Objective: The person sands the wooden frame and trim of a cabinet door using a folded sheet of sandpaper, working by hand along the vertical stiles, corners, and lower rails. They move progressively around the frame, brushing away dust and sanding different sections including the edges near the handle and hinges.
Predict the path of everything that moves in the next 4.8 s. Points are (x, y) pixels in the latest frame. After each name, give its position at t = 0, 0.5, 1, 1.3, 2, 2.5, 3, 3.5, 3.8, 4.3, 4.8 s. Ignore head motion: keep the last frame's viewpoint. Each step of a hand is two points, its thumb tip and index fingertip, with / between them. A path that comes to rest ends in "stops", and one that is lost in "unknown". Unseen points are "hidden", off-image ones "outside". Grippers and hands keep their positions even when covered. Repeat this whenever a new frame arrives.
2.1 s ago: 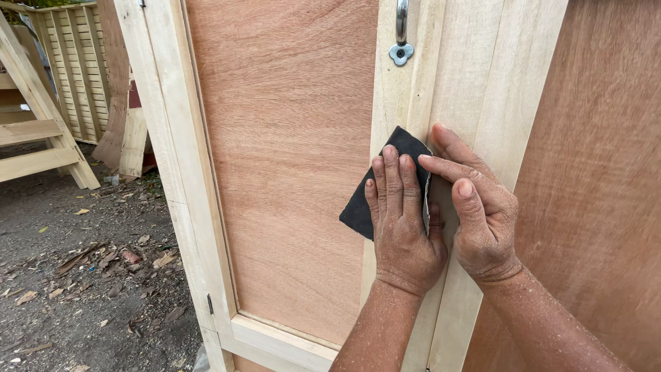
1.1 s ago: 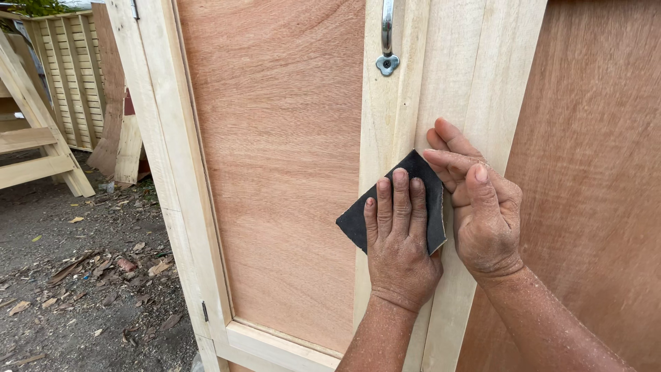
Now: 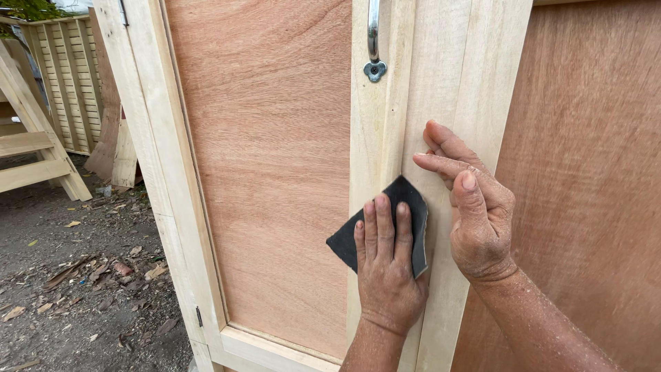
black folded sandpaper sheet: (384, 227) (377, 201) (349, 231) (345, 241) (343, 184) (343, 199) (343, 266) (346, 286) (349, 260) (351, 276) (351, 293)
left hand: (410, 257)/(398, 205) (413, 222)/(395, 177) (380, 249)/(372, 210) (373, 264)/(370, 242) (374, 193)/(381, 172) (376, 201)/(381, 176) (370, 270)/(374, 249) (373, 307)/(375, 276) (378, 285)/(378, 263) (377, 309)/(379, 283) (377, 330)/(378, 303)
right hand: (467, 172)/(422, 158) (481, 165)/(433, 154) (469, 167)/(426, 161) (462, 172)/(425, 163) (469, 119)/(432, 104) (436, 137)/(416, 104) (421, 205)/(398, 176) (413, 239)/(391, 207) (404, 236)/(383, 207) (396, 260)/(375, 236) (394, 267)/(373, 243)

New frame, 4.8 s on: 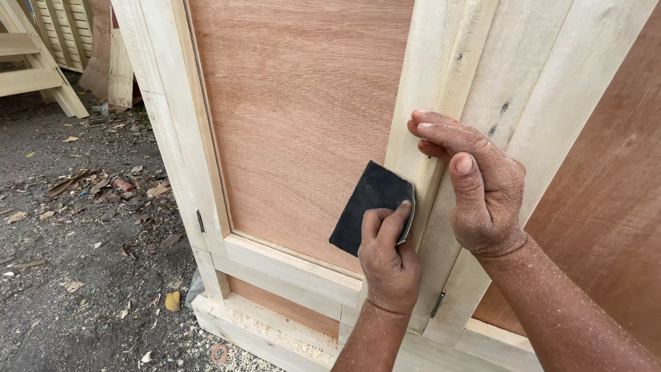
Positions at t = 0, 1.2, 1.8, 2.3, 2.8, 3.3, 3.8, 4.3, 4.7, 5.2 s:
black folded sandpaper sheet: (373, 208) (362, 287) (394, 147) (398, 173) (410, 166) (422, 124) (441, 9) outside (395, 235) (387, 246)
left hand: (399, 249)/(403, 220) (385, 310)/(389, 272) (436, 198)/(432, 158) (446, 213)/(447, 172) (436, 206)/(444, 161) (450, 165)/(464, 106) (482, 58)/outside outside (437, 226)/(433, 177) (426, 258)/(426, 218)
right hand: (460, 152)/(426, 128) (464, 148)/(432, 133) (552, 82)/(490, 92) (554, 79)/(496, 85) (573, 72)/(517, 73) (615, 48)/(532, 58) outside outside (629, 36)/(552, 42) (488, 127)/(446, 110)

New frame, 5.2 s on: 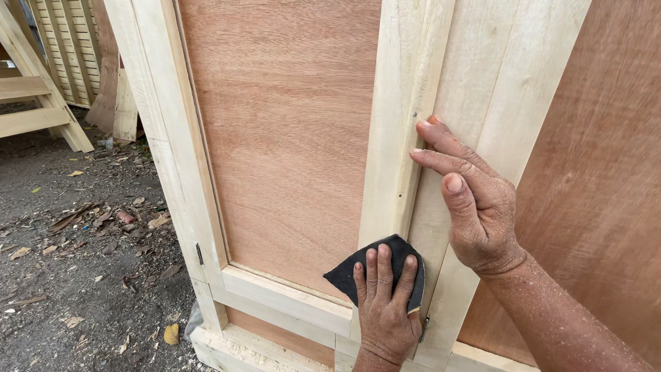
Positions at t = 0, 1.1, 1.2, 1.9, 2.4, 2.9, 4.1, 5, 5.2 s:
black folded sandpaper sheet: (378, 274) (385, 270) (390, 222) (379, 311) (378, 327) (377, 338) (382, 311) (374, 323) (376, 327)
left hand: (415, 285)/(412, 246) (426, 286)/(414, 250) (425, 258)/(420, 218) (412, 321)/(407, 287) (416, 333)/(410, 301) (408, 345)/(410, 313) (418, 341)/(408, 312) (400, 345)/(394, 314) (407, 338)/(396, 304)
right hand: (448, 173)/(415, 156) (405, 170)/(393, 164) (412, 171)/(397, 158) (407, 204)/(397, 191) (393, 244)/(378, 230) (388, 239)/(381, 228) (372, 274)/(366, 256) (375, 276)/(364, 259) (379, 278)/(364, 256)

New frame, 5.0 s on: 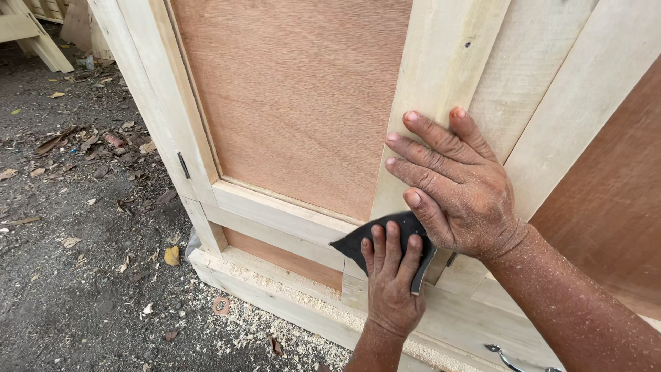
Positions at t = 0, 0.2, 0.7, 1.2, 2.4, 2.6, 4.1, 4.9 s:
black folded sandpaper sheet: (387, 247) (390, 251) (393, 214) (394, 216) (399, 257) (399, 253) (386, 286) (386, 274)
left hand: (414, 269)/(411, 237) (424, 262)/(415, 227) (436, 244)/(415, 204) (426, 249)/(415, 213) (439, 271)/(427, 234) (438, 267)/(430, 234) (421, 286)/(420, 253) (420, 282)/(421, 253)
right hand: (403, 185)/(388, 165) (411, 186)/(389, 161) (412, 179)/(391, 158) (424, 161)/(404, 140) (421, 158)/(405, 140) (415, 158)/(401, 138) (394, 186)/(385, 168) (395, 187)/(383, 171)

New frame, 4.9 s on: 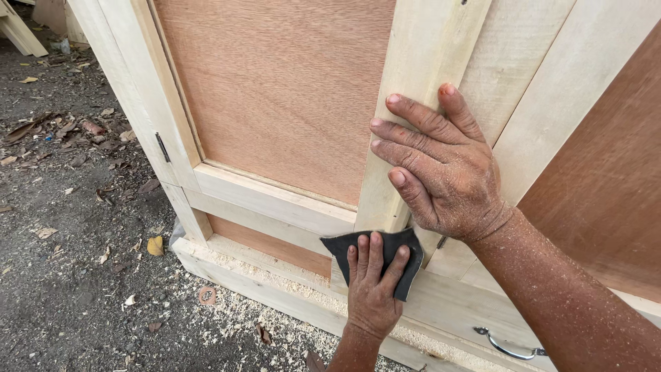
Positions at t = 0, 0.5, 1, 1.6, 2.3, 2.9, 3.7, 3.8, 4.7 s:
black folded sandpaper sheet: (376, 260) (373, 270) (367, 279) (343, 264) (348, 265) (361, 253) (391, 204) (379, 245) (378, 265)
left hand: (409, 267)/(410, 239) (409, 275)/(412, 245) (392, 288)/(395, 256) (359, 250)/(360, 243) (369, 254)/(385, 251) (368, 250)/(370, 249) (429, 239)/(416, 205) (413, 260)/(414, 225) (407, 270)/(404, 228)
right hand: (385, 166)/(374, 151) (387, 164)/(378, 148) (383, 163)/(376, 149) (383, 167)/(375, 152) (380, 167)/(372, 151) (386, 166)/(377, 152) (417, 148)/(388, 134) (420, 109)/(392, 98) (458, 67)/(433, 58)

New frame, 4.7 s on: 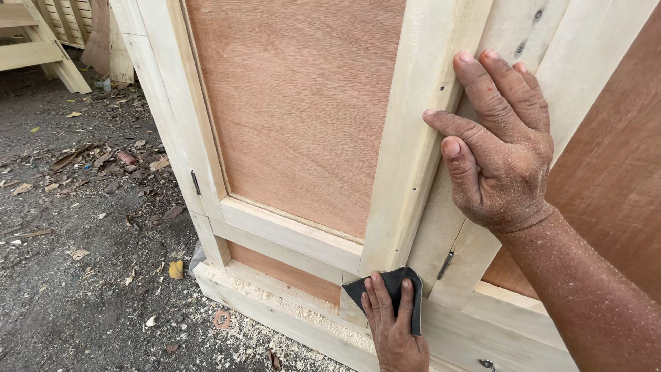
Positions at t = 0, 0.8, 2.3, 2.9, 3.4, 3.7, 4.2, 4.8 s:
black folded sandpaper sheet: (387, 296) (392, 257) (400, 202) (405, 163) (411, 160) (394, 239) (397, 235) (402, 200)
left hand: (415, 301)/(412, 260) (421, 273)/(417, 238) (424, 220)/(433, 165) (431, 204)/(423, 157) (444, 194)/(432, 148) (432, 250)/(413, 213) (436, 244)/(418, 206) (430, 241)/(420, 184)
right hand: (447, 130)/(429, 119) (461, 134)/(437, 111) outside outside outside outside outside outside

